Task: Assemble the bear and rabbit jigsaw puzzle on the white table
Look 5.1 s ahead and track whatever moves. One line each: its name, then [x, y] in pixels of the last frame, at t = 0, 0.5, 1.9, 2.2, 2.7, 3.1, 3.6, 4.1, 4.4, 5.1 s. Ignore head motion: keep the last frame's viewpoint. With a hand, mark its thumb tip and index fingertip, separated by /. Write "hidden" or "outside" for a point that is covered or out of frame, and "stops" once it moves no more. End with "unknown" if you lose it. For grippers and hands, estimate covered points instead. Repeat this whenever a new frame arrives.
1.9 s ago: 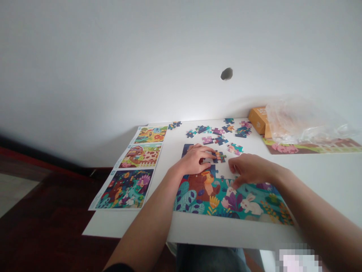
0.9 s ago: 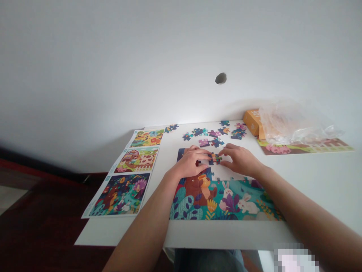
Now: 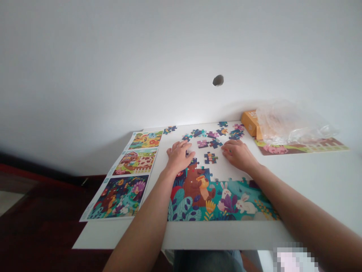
dark blue puzzle piece: [214, 144] [214, 144] [220, 150] [213, 157] [214, 159] stops
left hand: [193, 153]/[193, 146] [177, 142]/[179, 138] [203, 160]/[208, 156] [202, 158]/[208, 153] [201, 158]/[209, 154] [207, 157]/[209, 153] [207, 157]/[210, 155] [208, 157]/[211, 154] [207, 156]/[212, 154] [205, 156]/[214, 153]
right hand: [225, 151]/[221, 150] [225, 150]/[218, 146] [221, 152]/[222, 148] [215, 161]/[214, 155] [214, 165]/[214, 157] [214, 162]/[218, 158] [215, 159]/[220, 161] [216, 157]/[221, 160] [218, 164]/[215, 155] [216, 165]/[215, 158]

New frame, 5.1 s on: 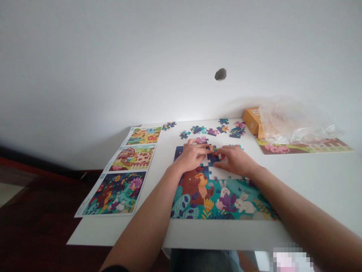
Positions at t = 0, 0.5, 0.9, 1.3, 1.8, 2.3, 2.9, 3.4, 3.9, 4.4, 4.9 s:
left hand: [205, 154]/[214, 151] [198, 149]/[211, 150] [196, 152]/[209, 154] [191, 151]/[203, 149] [190, 150]/[203, 149] [190, 150]/[203, 150] [190, 150]/[203, 149] [191, 150]/[203, 150] [195, 147]/[204, 150] stops
right hand: [215, 164]/[215, 156] [227, 152]/[220, 153] [219, 161]/[213, 155] [217, 164]/[213, 154] [212, 161]/[210, 152] [222, 169]/[218, 159] [219, 169]/[215, 159] [217, 165]/[216, 155] stops

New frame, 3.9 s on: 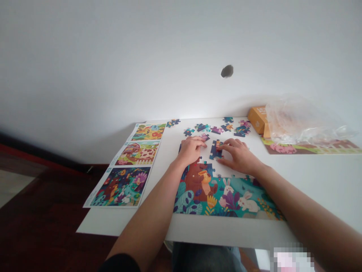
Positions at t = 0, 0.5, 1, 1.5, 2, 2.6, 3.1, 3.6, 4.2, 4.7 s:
dark blue puzzle piece: [215, 154] [217, 154] [218, 156] [219, 157] [219, 157] [218, 156] [227, 155] stops
pink and purple puzzle piece: [205, 138] [205, 138] [205, 138] [204, 138] [200, 142] [207, 145] stops
navy puzzle piece with yellow and teal markings: [174, 122] [174, 122] [174, 122] [174, 122] [174, 122] [174, 122] [174, 122] [186, 123] [193, 131] [192, 132]
left hand: [199, 145]/[207, 148] [197, 145]/[207, 147] [196, 144]/[206, 146] [197, 144]/[204, 141] [201, 145]/[202, 142] [197, 141]/[199, 139] [184, 136]/[184, 131] [186, 128]/[188, 125] [189, 135]/[189, 128] [192, 136]/[191, 133]
right hand: [219, 159]/[218, 150] [220, 160]/[219, 150] [221, 161]/[221, 151] [238, 141]/[236, 139] [238, 145]/[242, 140] [222, 160]/[216, 146] [222, 159]/[220, 153] stops

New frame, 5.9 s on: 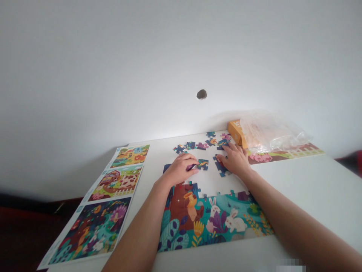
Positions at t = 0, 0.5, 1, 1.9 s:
navy puzzle piece with teal leaves: [223, 144] [224, 148] [209, 159] [214, 162]
right hand: [220, 154]/[222, 146] [224, 151]/[227, 149] [216, 158]/[212, 153] [211, 166]/[209, 157]

